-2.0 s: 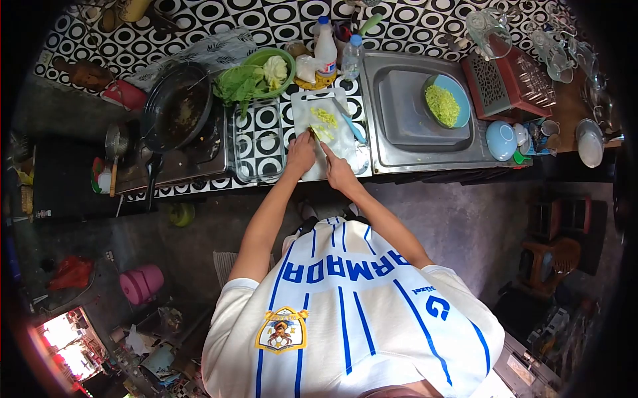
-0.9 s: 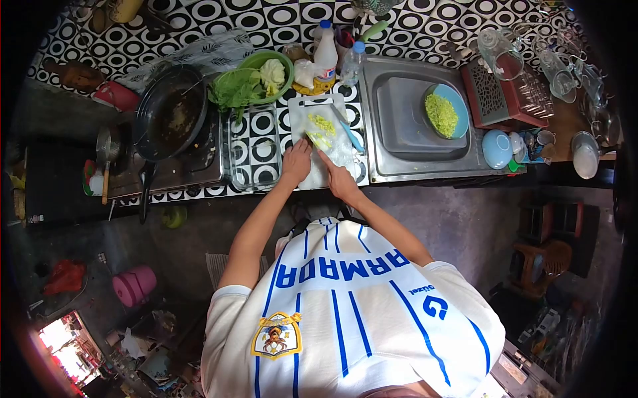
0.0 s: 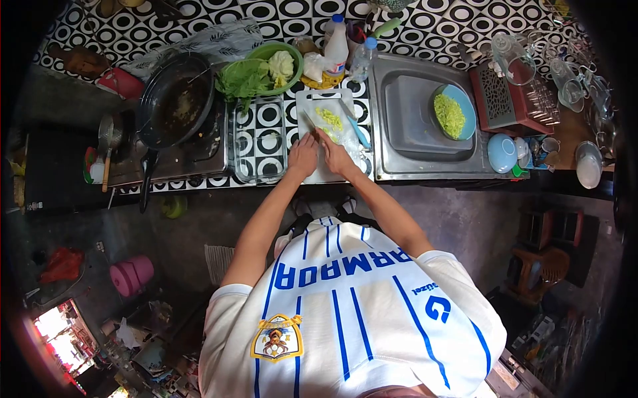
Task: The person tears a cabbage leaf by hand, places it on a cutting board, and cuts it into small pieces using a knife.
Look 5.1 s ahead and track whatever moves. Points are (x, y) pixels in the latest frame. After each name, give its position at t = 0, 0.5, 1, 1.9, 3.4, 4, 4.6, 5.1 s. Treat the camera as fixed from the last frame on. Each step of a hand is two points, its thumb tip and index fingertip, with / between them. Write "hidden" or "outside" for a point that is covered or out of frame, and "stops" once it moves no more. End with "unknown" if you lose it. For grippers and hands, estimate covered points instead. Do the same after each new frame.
steel kitchen knife: (313, 127) (315, 129) (315, 129) (322, 142) (311, 130) (315, 130) (315, 131) (320, 142)
right hand: (325, 145)/(320, 127) (325, 147)/(320, 128) (325, 147)/(320, 128) (331, 164)/(327, 145) (317, 150)/(314, 131) (323, 150)/(321, 132) (323, 150)/(320, 132) (329, 160)/(325, 143)

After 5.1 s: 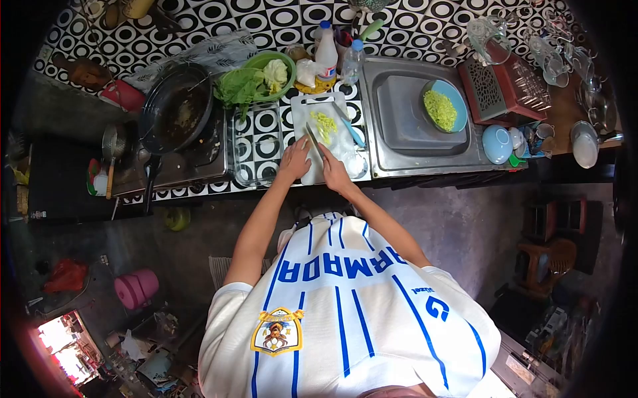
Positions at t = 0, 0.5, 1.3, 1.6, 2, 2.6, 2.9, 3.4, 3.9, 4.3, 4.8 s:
steel kitchen knife: (315, 142) (314, 147) (312, 139) (307, 132) (306, 133) (313, 142) (311, 144) (305, 134) (302, 136) (314, 150) (342, 139)
left hand: (309, 160)/(308, 142) (309, 162)/(308, 147) (309, 162)/(308, 143) (308, 163)/(308, 145) (308, 162)/(308, 148) (309, 164)/(307, 143) (309, 164)/(306, 145) (308, 164)/(307, 148) (308, 164)/(306, 151) (310, 161)/(307, 148) (307, 141)/(306, 136)
right hand: (325, 159)/(320, 143) (325, 167)/(319, 147) (323, 158)/(318, 138) (318, 153)/(314, 133) (316, 154)/(311, 134) (324, 161)/(320, 142) (320, 164)/(316, 145) (315, 151)/(310, 134) (311, 156)/(307, 137) (327, 172)/(322, 153) (351, 159)/(349, 141)

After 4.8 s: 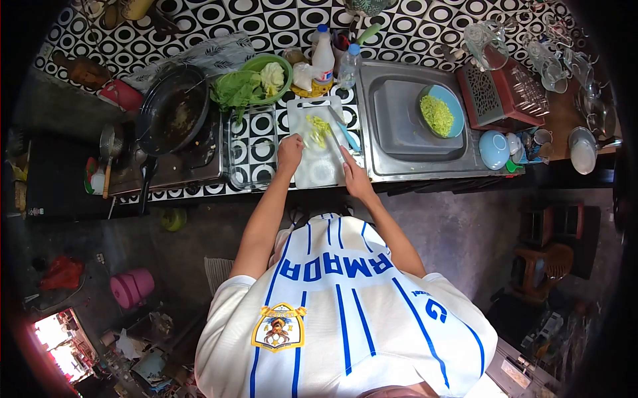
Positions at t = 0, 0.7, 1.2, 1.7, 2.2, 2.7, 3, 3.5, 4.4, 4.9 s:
steel kitchen knife: (337, 143) (342, 133) (329, 145) (321, 146) (330, 148) (328, 149) (331, 150) (334, 151) (331, 153) hidden
left hand: (302, 145)/(301, 140) (305, 142)/(307, 133) (306, 141)/(307, 135) (301, 151)/(301, 146) (305, 147)/(310, 137) (307, 151)/(310, 144) (309, 151)/(310, 149) (317, 148)/(318, 145) (309, 148)/(307, 136) (307, 136)/(308, 129)
right hand: (346, 164)/(343, 145) (351, 158)/(348, 142) (341, 165)/(336, 150) (337, 162)/(329, 148) (344, 166)/(338, 152) (341, 168)/(336, 154) unknown

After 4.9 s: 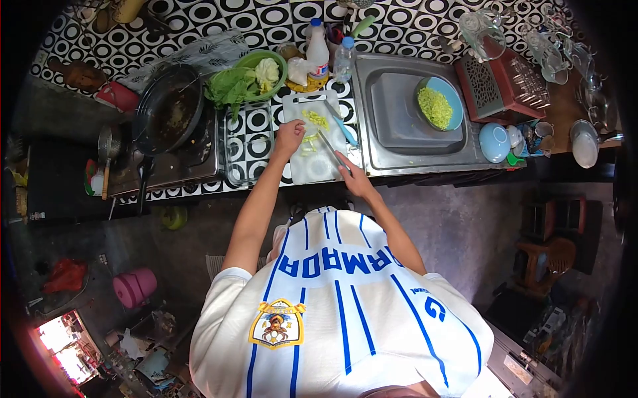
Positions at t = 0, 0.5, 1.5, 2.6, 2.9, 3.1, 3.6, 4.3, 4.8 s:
left hand: (303, 131)/(304, 124) (309, 140)/(311, 130) stops

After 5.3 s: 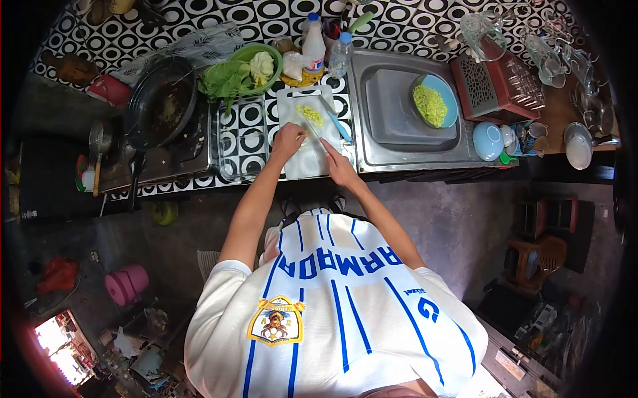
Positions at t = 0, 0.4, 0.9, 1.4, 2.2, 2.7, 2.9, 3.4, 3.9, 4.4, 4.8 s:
steel kitchen knife: (316, 135) (315, 137) (305, 126) (313, 143) (303, 126) (305, 132) (306, 134) (307, 137) (317, 136) (305, 125) (311, 140)
right hand: (328, 156)/(322, 142) (325, 159)/(321, 143) (313, 146)/(310, 129) (322, 162)/(317, 145) (314, 143)/(309, 130) (318, 154)/(312, 138) (319, 155)/(313, 138) (319, 155)/(314, 139) (328, 158)/(324, 143) (316, 144)/(311, 130) (322, 161)/(316, 144)

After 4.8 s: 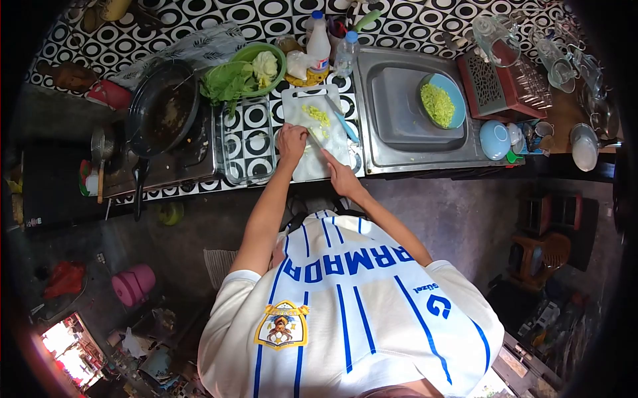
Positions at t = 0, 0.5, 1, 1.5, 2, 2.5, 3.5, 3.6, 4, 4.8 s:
steel kitchen knife: (318, 142) (310, 126) (309, 133) (315, 133) (305, 129) (323, 142) (319, 140) (316, 136) (305, 132) (316, 137)
left hand: (305, 135)/(305, 133) (306, 135)/(306, 131) (304, 134)/(303, 131) (305, 135)/(306, 133) (302, 134)/(301, 132) (305, 132)/(300, 125) (301, 135)/(298, 129) (300, 135)/(297, 128) (299, 135)/(294, 128) (302, 137)/(296, 122)
right hand: (330, 164)/(323, 146) (323, 144)/(318, 129) (324, 151)/(317, 137) (328, 153)/(322, 140) (320, 147)/(314, 132) (336, 162)/(330, 146) (333, 159)/(326, 147) (331, 154)/(324, 141) (319, 148)/(312, 136) (329, 156)/(324, 142)

